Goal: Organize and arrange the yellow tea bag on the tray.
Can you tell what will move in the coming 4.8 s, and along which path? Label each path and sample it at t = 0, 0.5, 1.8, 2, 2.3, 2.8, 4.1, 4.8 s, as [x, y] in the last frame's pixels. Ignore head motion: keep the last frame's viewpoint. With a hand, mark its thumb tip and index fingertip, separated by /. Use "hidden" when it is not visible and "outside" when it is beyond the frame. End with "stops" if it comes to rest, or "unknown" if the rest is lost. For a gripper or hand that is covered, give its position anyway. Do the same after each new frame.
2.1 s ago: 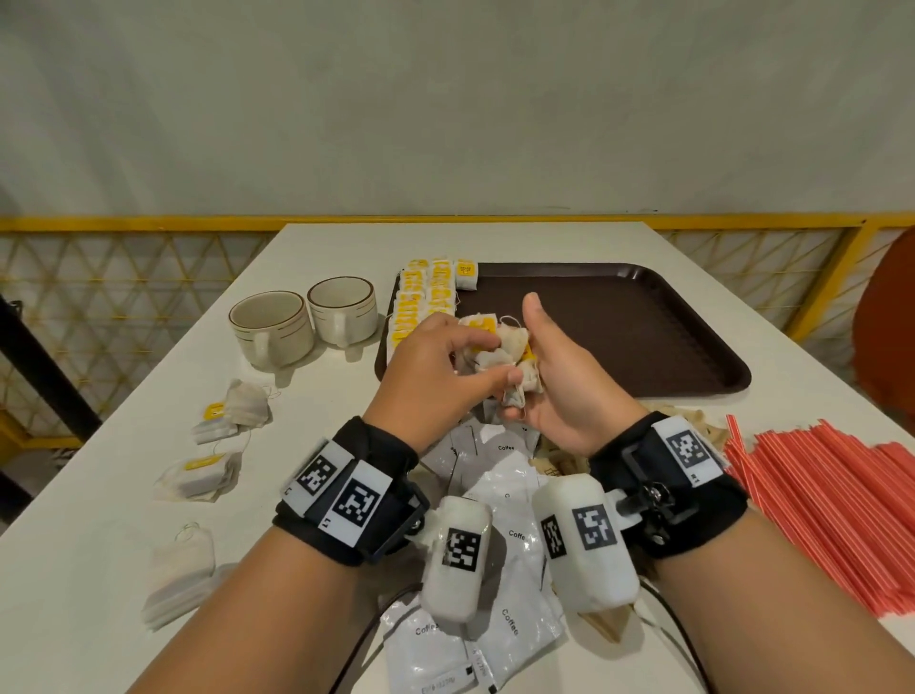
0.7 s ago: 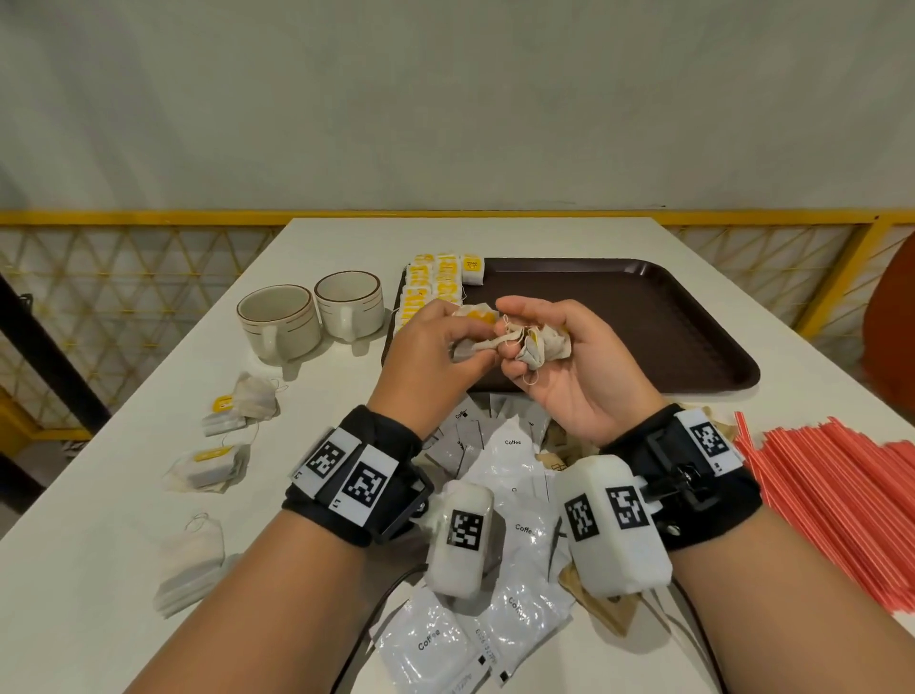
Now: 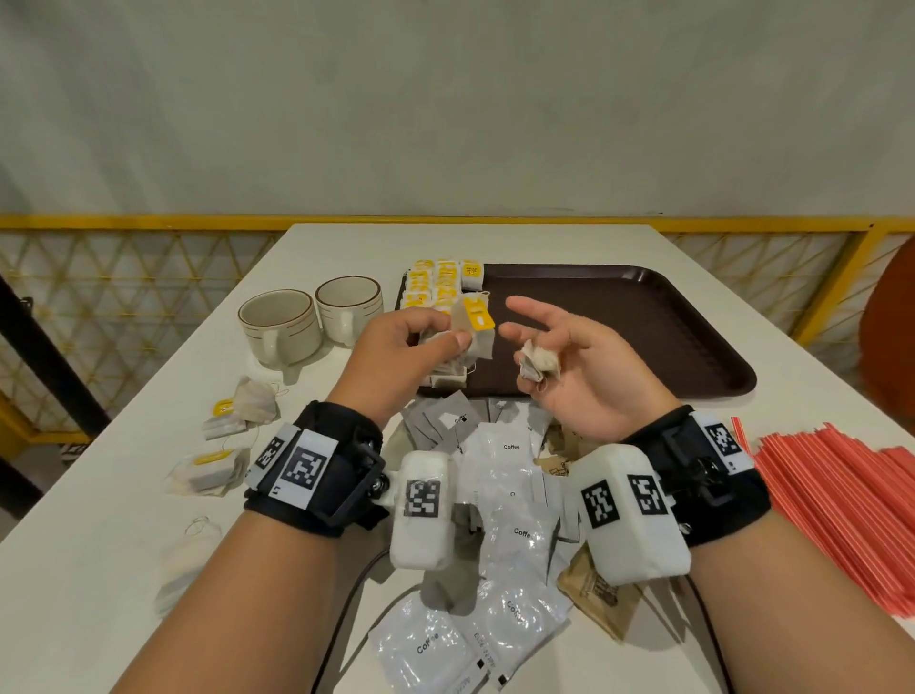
bunch of yellow-tagged tea bags: [466, 332] [461, 333] [487, 364] [491, 361] [487, 361] [488, 349] [491, 359] [495, 372]
yellow-tagged tea bag: [538, 361] [526, 327] [538, 349] [544, 346] [542, 346] [553, 354] [532, 388] [559, 377]
left hand: [466, 335]/[461, 344] [460, 335]/[462, 350] [477, 348]/[464, 297] [473, 338]/[466, 301] [493, 356]/[480, 318] [470, 339]/[459, 315] [515, 359]/[511, 354] [507, 362]/[512, 355]
right hand: [535, 341]/[505, 304] [530, 323]/[521, 308] [489, 356]/[493, 351] [498, 348]/[498, 345] [497, 350]/[493, 346] [502, 346]/[508, 347] [508, 324]/[478, 325] [524, 317]/[505, 300]

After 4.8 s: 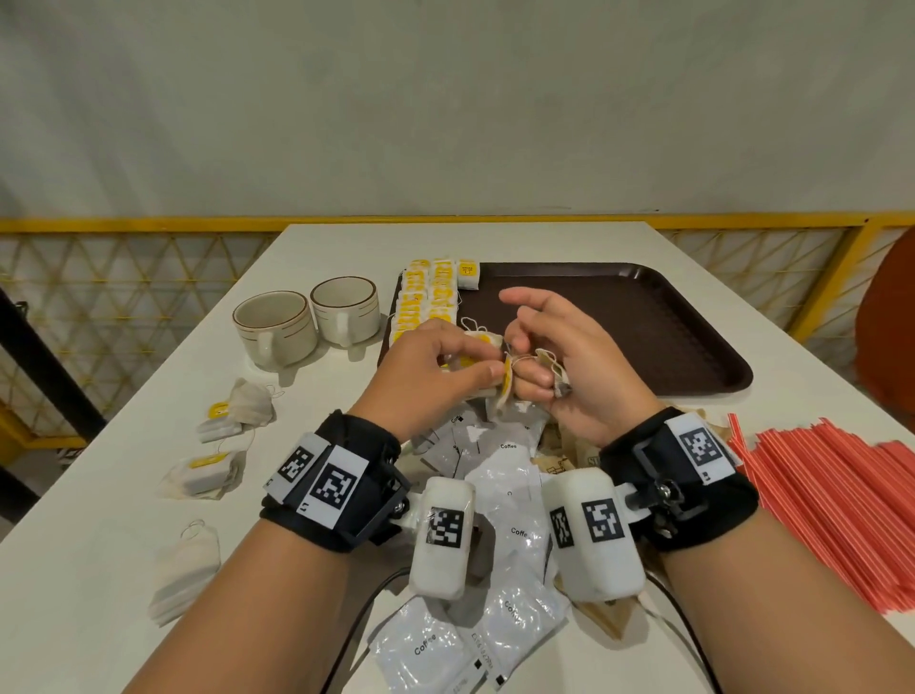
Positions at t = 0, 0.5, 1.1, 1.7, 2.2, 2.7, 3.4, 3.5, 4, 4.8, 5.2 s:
bunch of yellow-tagged tea bags: [490, 371] [489, 359] [453, 335] [453, 334] [482, 339] [462, 329] [478, 266] [478, 261] [478, 270] [488, 277] [479, 276]
yellow-tagged tea bag: [555, 375] [553, 367] [533, 450] [544, 450] [502, 330] [505, 322] [487, 303] [483, 299] [473, 295] stops
left hand: [502, 361]/[507, 354] [489, 348]/[484, 353] [445, 315]/[444, 327] [449, 317]/[449, 331] [475, 333]/[472, 328] [461, 299]/[479, 310] [479, 265]/[480, 259] [477, 262]/[479, 256] [474, 265]/[475, 256] [475, 278]/[479, 270] [459, 252]/[465, 252]
right hand: [519, 315]/[499, 299] [521, 324]/[510, 293] [497, 355]/[493, 342] [544, 451]/[538, 429] [500, 319]/[494, 311] [497, 318]/[497, 302] [495, 302]/[482, 290] [486, 300]/[475, 287] [502, 279]/[494, 267] [504, 277]/[499, 274] [489, 277]/[487, 274]

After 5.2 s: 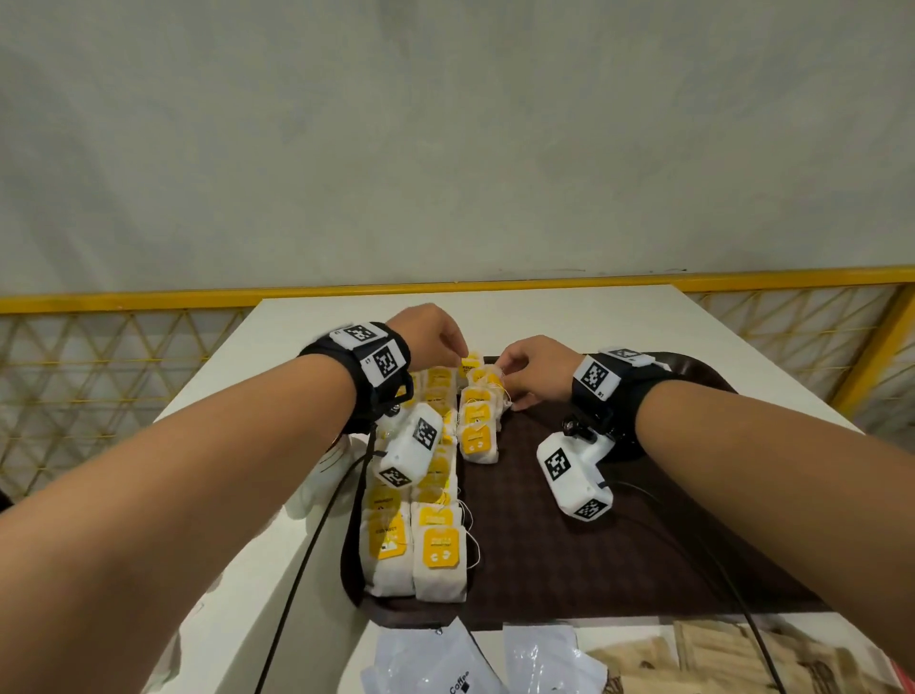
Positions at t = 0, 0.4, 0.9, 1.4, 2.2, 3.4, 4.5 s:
bunch of yellow-tagged tea bags: [485, 385] [484, 387] [483, 383] [476, 381] [481, 386] [479, 398] [473, 403]
left hand: [458, 356]/[466, 354] [472, 379]/[481, 368] [471, 376]/[481, 367] [463, 355]/[457, 358] [465, 363]/[456, 358] [469, 402]/[465, 398] [458, 373]/[445, 371]
right hand: [497, 385]/[494, 381] [496, 380]/[494, 378] [495, 376]/[494, 370] [488, 382]/[484, 364] [501, 399]/[495, 385] [492, 397]/[489, 398] [492, 392]/[494, 393]

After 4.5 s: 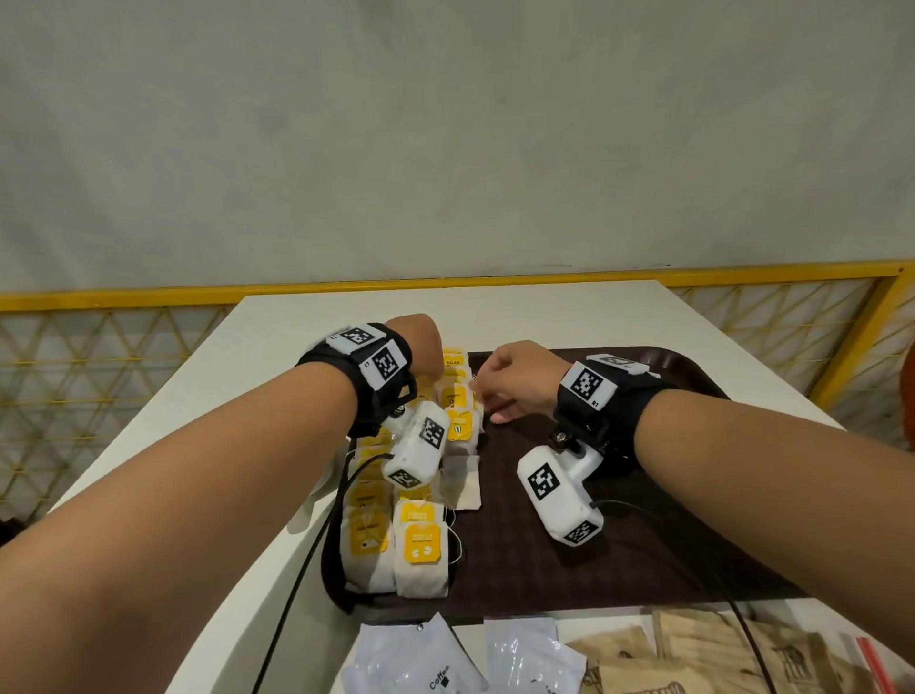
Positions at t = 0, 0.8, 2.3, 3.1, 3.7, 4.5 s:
right hand: [476, 387]/[478, 389] [474, 410]/[477, 393] [494, 389]/[487, 392] [487, 395]/[467, 391] [484, 397]/[465, 389] [476, 401]/[480, 386]

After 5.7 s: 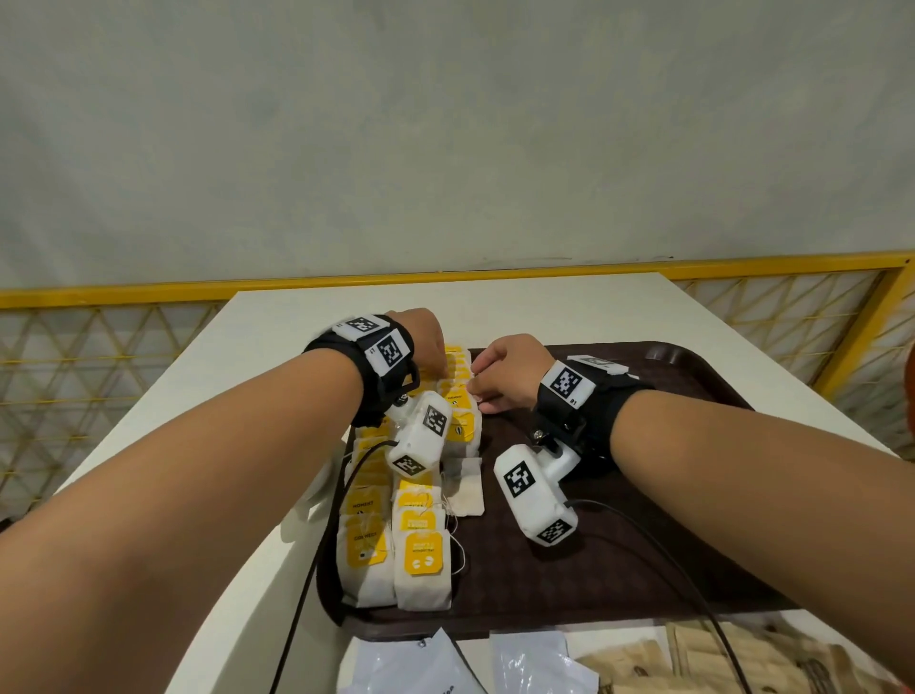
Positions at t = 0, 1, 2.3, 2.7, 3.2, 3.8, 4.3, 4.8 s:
yellow-tagged tea bag: [463, 486] [463, 486] [463, 486] [462, 448] [467, 432] [462, 436] stops
left hand: [447, 371]/[437, 369] [444, 389]/[436, 384] [454, 398]/[444, 390] [434, 410]/[462, 392] [465, 416]/[457, 415] [455, 399]/[455, 393] [459, 412]/[455, 395] [446, 400]/[443, 390]
right hand: [469, 392]/[472, 378] [460, 437]/[467, 414] [482, 440]/[471, 438] [474, 439]/[474, 440] [503, 444]/[484, 442] [485, 460]/[483, 443] [469, 456]/[478, 443] [472, 431]/[472, 401]

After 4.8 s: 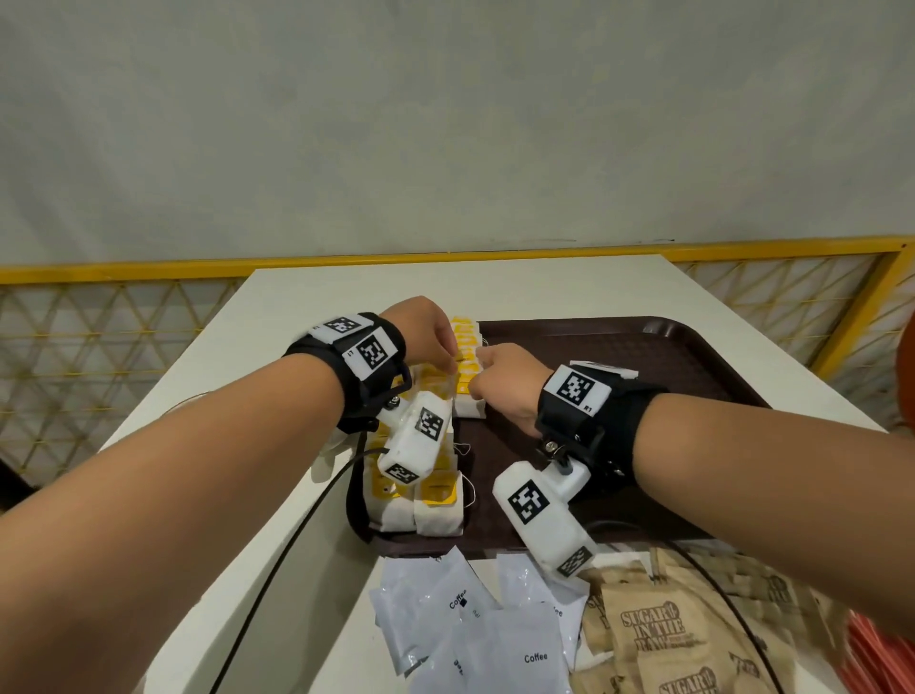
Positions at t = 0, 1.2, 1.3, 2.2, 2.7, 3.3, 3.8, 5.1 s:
pair of yellow-tagged tea bags: hidden hidden hidden [144, 590] [144, 590] [144, 590] [129, 612] [562, 469]
yellow-tagged tea bag: hidden hidden hidden outside outside outside outside [495, 467]
white tea bag: hidden hidden hidden outside outside outside outside [488, 542]
yellow-tagged tea bag: hidden hidden hidden outside outside outside hidden [582, 498]
pile of white coffee sachets: [479, 625] [479, 625] [479, 625] [479, 625] [507, 674] outside stops
left hand: [457, 364]/[454, 355] [458, 364]/[437, 359] [460, 364]/[440, 359] [405, 279]/[414, 280] [223, 683]/[274, 623] outside outside [493, 475]/[503, 477]
right hand: [480, 392]/[480, 367] [471, 417]/[484, 365] [469, 417]/[484, 365] outside/[328, 681] outside outside [147, 630]/[140, 613] [567, 460]/[547, 441]

